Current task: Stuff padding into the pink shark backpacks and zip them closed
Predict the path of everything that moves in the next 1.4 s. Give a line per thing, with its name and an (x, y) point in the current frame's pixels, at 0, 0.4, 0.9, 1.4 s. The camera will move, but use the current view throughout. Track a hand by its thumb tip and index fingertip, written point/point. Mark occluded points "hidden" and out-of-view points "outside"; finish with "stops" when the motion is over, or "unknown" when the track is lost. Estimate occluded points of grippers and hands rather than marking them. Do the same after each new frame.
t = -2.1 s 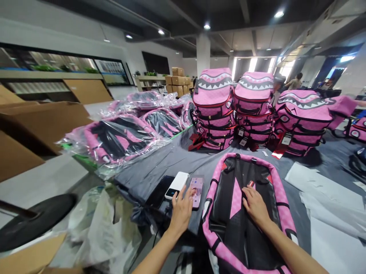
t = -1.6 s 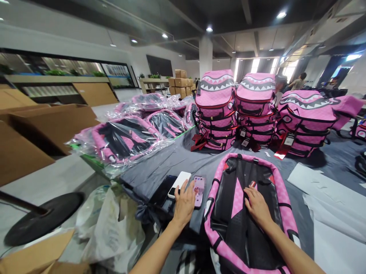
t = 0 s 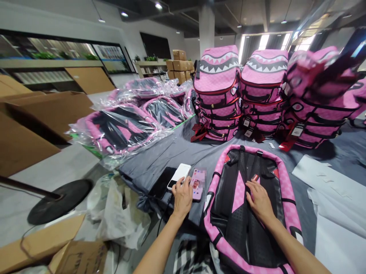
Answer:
pink shark backpack: (252, 207) (250, 207) (248, 207) (243, 204)
left hand: (189, 184)/(191, 177) (194, 179)/(195, 172) (195, 175)/(196, 168) (254, 185)/(254, 173)

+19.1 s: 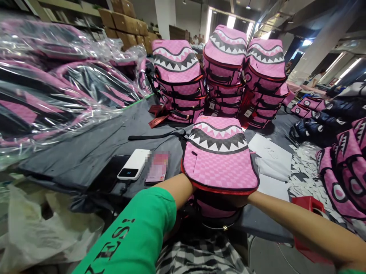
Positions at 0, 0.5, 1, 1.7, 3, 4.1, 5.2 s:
pink shark backpack: hidden hidden (221, 162) (222, 165) (222, 164) (216, 163) (220, 175)

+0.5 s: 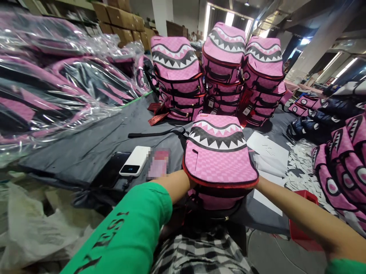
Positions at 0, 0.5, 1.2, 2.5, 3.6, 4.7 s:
pink shark backpack: hidden (221, 158) (222, 162) (222, 160) (216, 159) (220, 171)

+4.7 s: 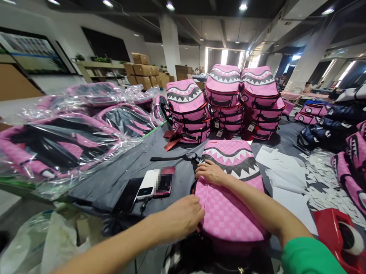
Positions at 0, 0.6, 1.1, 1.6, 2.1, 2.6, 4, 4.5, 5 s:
pink shark backpack: (232, 190) (230, 172) (230, 174) (224, 175) (229, 178) (227, 177) (221, 169) (228, 170) (228, 170)
left hand: (200, 211)/(196, 216) (203, 179)/(204, 172) (198, 187)/(193, 191) (228, 214)/(229, 220) (237, 216)/(238, 212) (232, 213)/(242, 209) (252, 208)/(250, 206) (266, 212)/(261, 210) (239, 221)/(240, 220)
right hand: (200, 179)/(195, 179) (208, 169)/(197, 167) (199, 171)/(198, 174) (216, 185)/(213, 186) (266, 221)/(261, 222) (250, 219)/(252, 219) (252, 209)/(247, 206) unknown

